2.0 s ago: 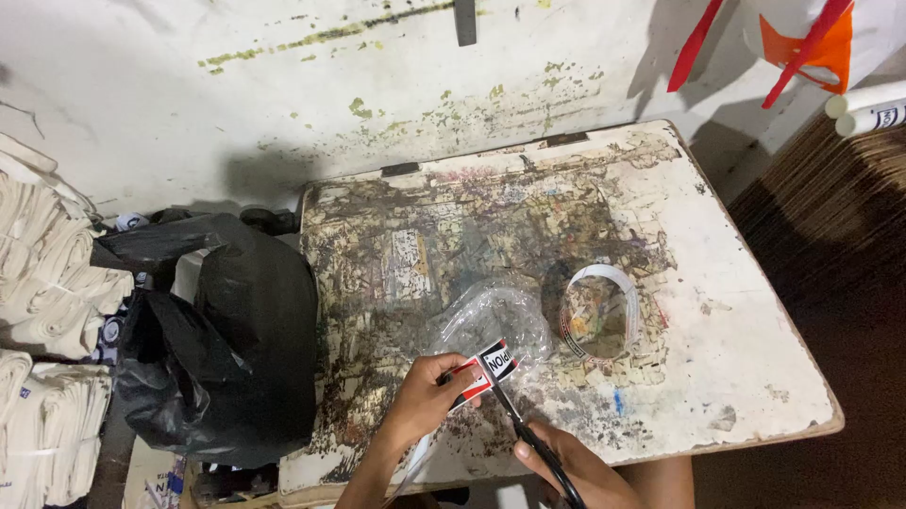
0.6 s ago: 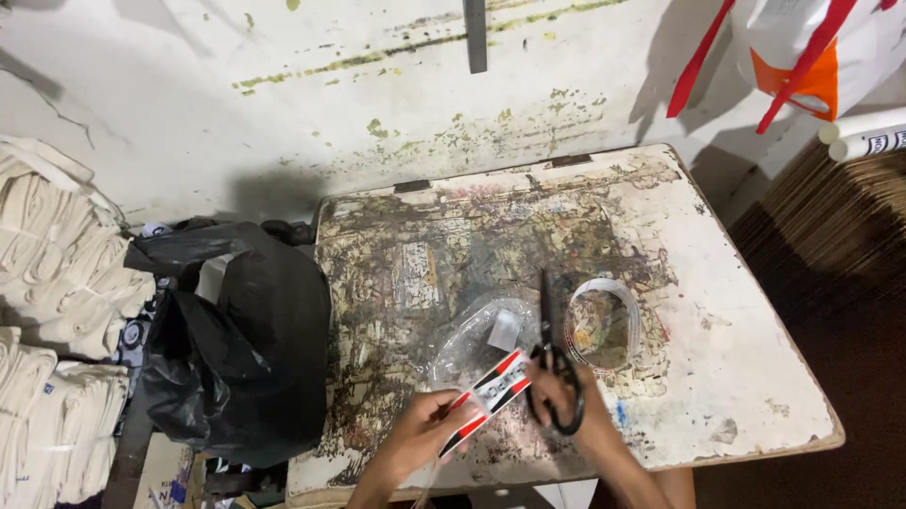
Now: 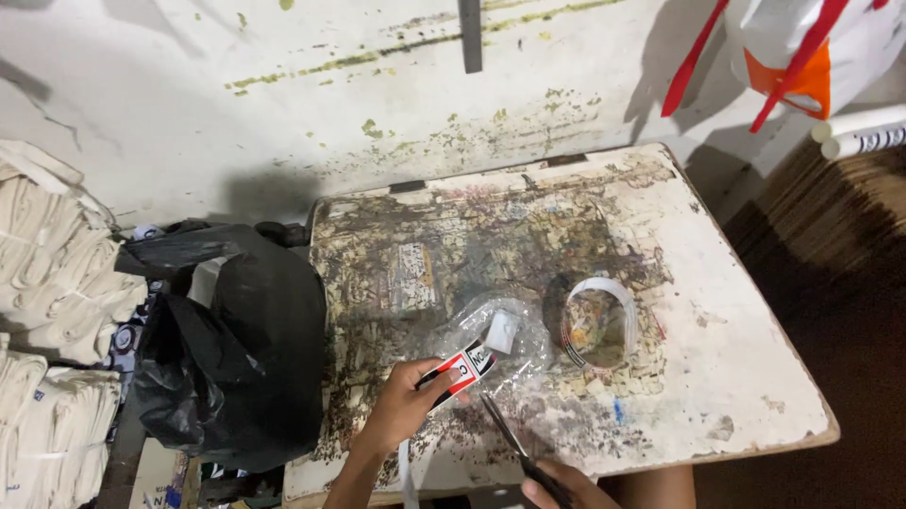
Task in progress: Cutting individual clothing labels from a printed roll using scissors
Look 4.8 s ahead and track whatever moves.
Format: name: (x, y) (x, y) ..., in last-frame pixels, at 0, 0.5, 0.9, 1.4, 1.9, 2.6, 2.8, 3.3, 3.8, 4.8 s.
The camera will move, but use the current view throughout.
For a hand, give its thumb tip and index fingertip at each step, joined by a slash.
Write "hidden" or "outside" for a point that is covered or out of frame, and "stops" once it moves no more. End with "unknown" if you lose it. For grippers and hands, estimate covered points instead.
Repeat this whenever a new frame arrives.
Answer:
black scissors: (524, 457) (514, 432) (512, 432) (516, 441) (518, 437) (517, 396) (535, 358) (545, 449) (514, 440) (518, 436)
printed Champion label strip: (453, 375) (459, 387) (461, 386) (461, 387) (465, 391) (481, 422) (472, 410) (457, 382) (463, 387) (466, 395)
left hand: (459, 373)/(471, 379) (464, 381)/(480, 386) (465, 381)/(481, 384) (468, 382)/(480, 390) (473, 384)/(484, 394) (498, 416)/(500, 422) (463, 422)/(472, 412) (461, 379)/(471, 372) (471, 383)/(485, 387) (477, 386)/(489, 398)
right hand: (530, 484)/(524, 470) (502, 438)/(490, 446) (502, 444)/(501, 460) (502, 450)/(516, 469) (501, 442)/(535, 456) (492, 410)/(508, 432) (511, 375)/(523, 405) (548, 479)/(555, 459) (506, 451)/(499, 465) (503, 446)/(516, 461)

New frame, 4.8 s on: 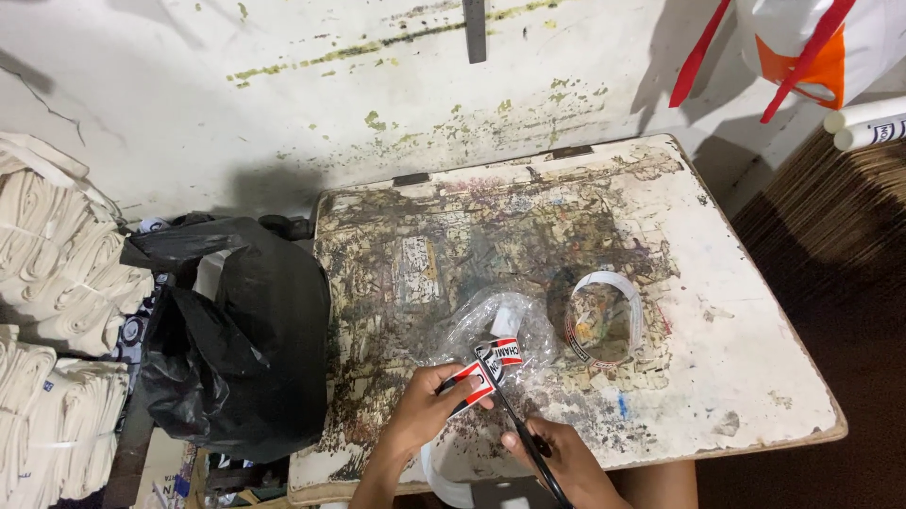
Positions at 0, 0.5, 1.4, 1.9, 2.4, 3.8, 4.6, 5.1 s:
black scissors: (521, 427) (525, 406) (542, 446) (520, 432) (523, 434) (521, 413) (568, 406) (520, 432)
printed Champion label strip: (469, 386) (471, 395) (467, 371) (467, 384) (466, 383) (465, 388) (459, 368) (458, 366)
left hand: (480, 377)/(491, 389) (478, 392)/(483, 381) (467, 370)/(476, 369) (473, 380)/(484, 377) (474, 378)/(485, 382) (473, 385)/(479, 375) (459, 371)/(469, 369) (465, 364)/(475, 365)
right hand: (506, 437)/(519, 451) (503, 412)/(493, 419) (541, 470)/(540, 472) (507, 441)/(493, 426) (510, 445)/(515, 462) (500, 412)/(500, 425) (556, 421)/(557, 434) (512, 448)/(521, 463)

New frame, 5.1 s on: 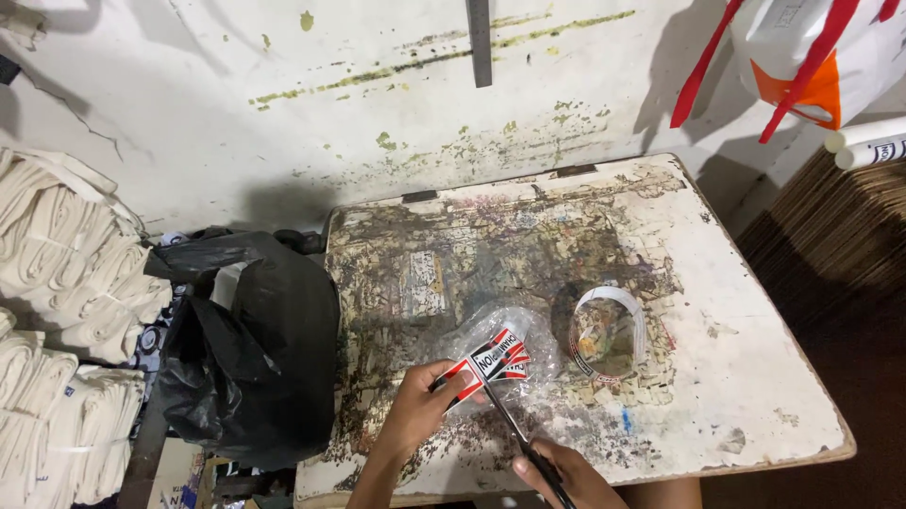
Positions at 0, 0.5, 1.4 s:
printed Champion label strip: (463, 378) (467, 384) (471, 394)
right hand: (515, 461)/(525, 477) (507, 447)/(527, 470) (505, 441)/(529, 461)

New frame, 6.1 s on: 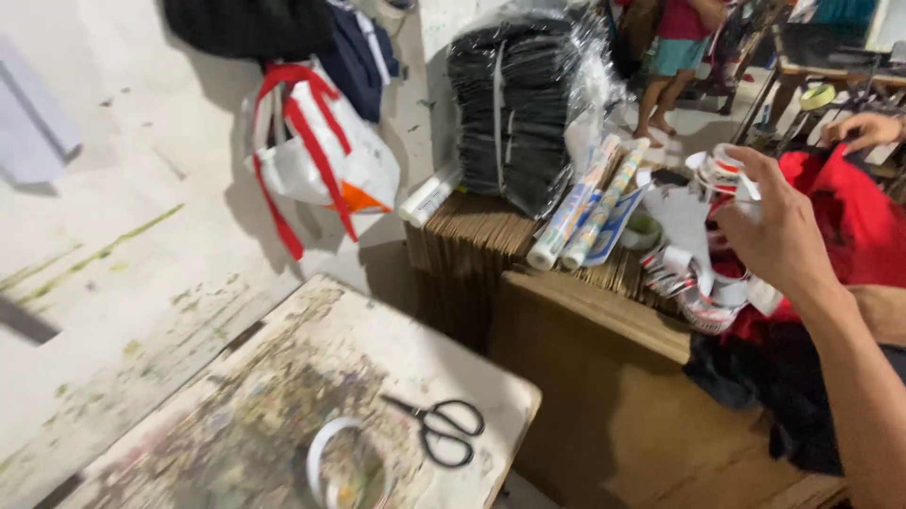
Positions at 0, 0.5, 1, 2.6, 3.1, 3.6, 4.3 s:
printed Champion label strip: (347, 464) (347, 464) (347, 464) outside outside outside outside

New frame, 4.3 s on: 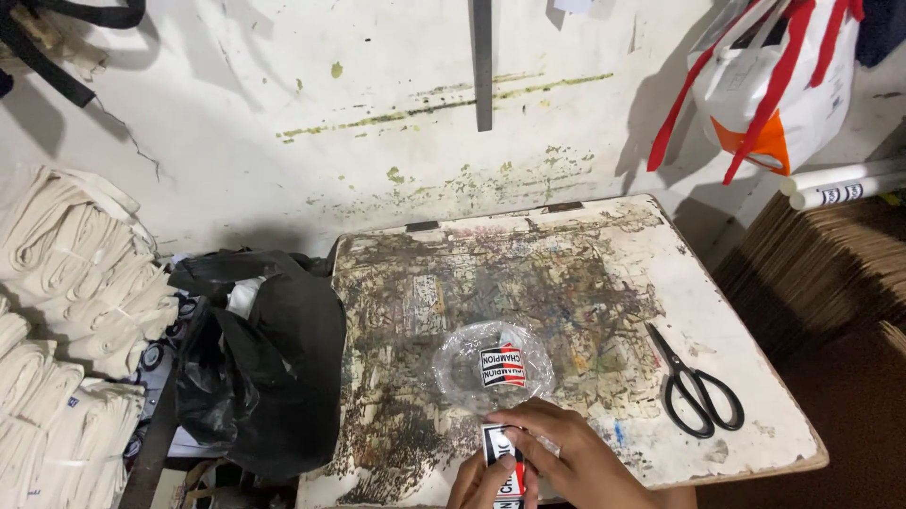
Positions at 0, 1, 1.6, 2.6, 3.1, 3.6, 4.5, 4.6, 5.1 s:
black scissors: (688, 380) (688, 380) (685, 383) (594, 420) (529, 445) (531, 452) (531, 455) (531, 449) (535, 446)
printed Champion label strip: (505, 467) (502, 440) (475, 430) (470, 393) (479, 402) (480, 406) (477, 411) (478, 414) (484, 416)
left hand: (511, 460)/(522, 464) (484, 461)/(495, 473) (471, 424)/(477, 435) (466, 389)/(476, 399) (479, 394)/(489, 403) (485, 397)/(495, 404) (479, 400)/(489, 400) (483, 403)/(491, 411) (488, 407)/(492, 419)
right hand: (512, 436)/(485, 415) (531, 397)/(528, 408) (700, 429)/(712, 407) unknown

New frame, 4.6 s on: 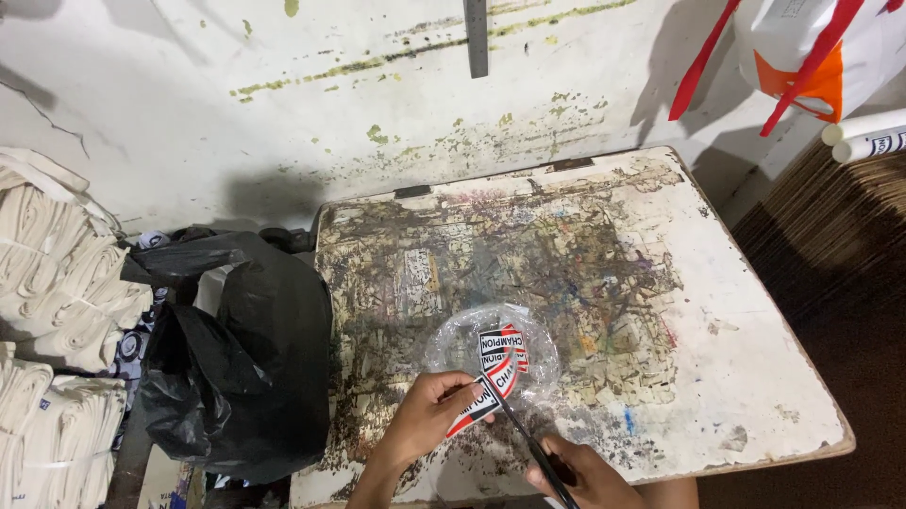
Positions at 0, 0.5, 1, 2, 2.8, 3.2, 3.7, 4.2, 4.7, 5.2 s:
black scissors: (534, 445) (538, 441) (530, 385) hidden (550, 468) (548, 471) (543, 459) (538, 441) (537, 392) (575, 372)
printed Champion label strip: (476, 404) (482, 406) (491, 421) (481, 391) (477, 400) (481, 404) (482, 408) (483, 408) (491, 424) (490, 407)
left hand: (482, 391)/(490, 398) (487, 395)/(491, 406) (501, 398)/(502, 410) (485, 383)/(498, 386) (485, 388)/(501, 389) (493, 392)/(508, 393) (493, 395)/(504, 403) (496, 393)/(508, 394) (505, 407)/(512, 413) (481, 416)/(491, 416)
right hand: (526, 464)/(550, 474) (524, 454)/(546, 465) (505, 404)/(511, 414) unknown

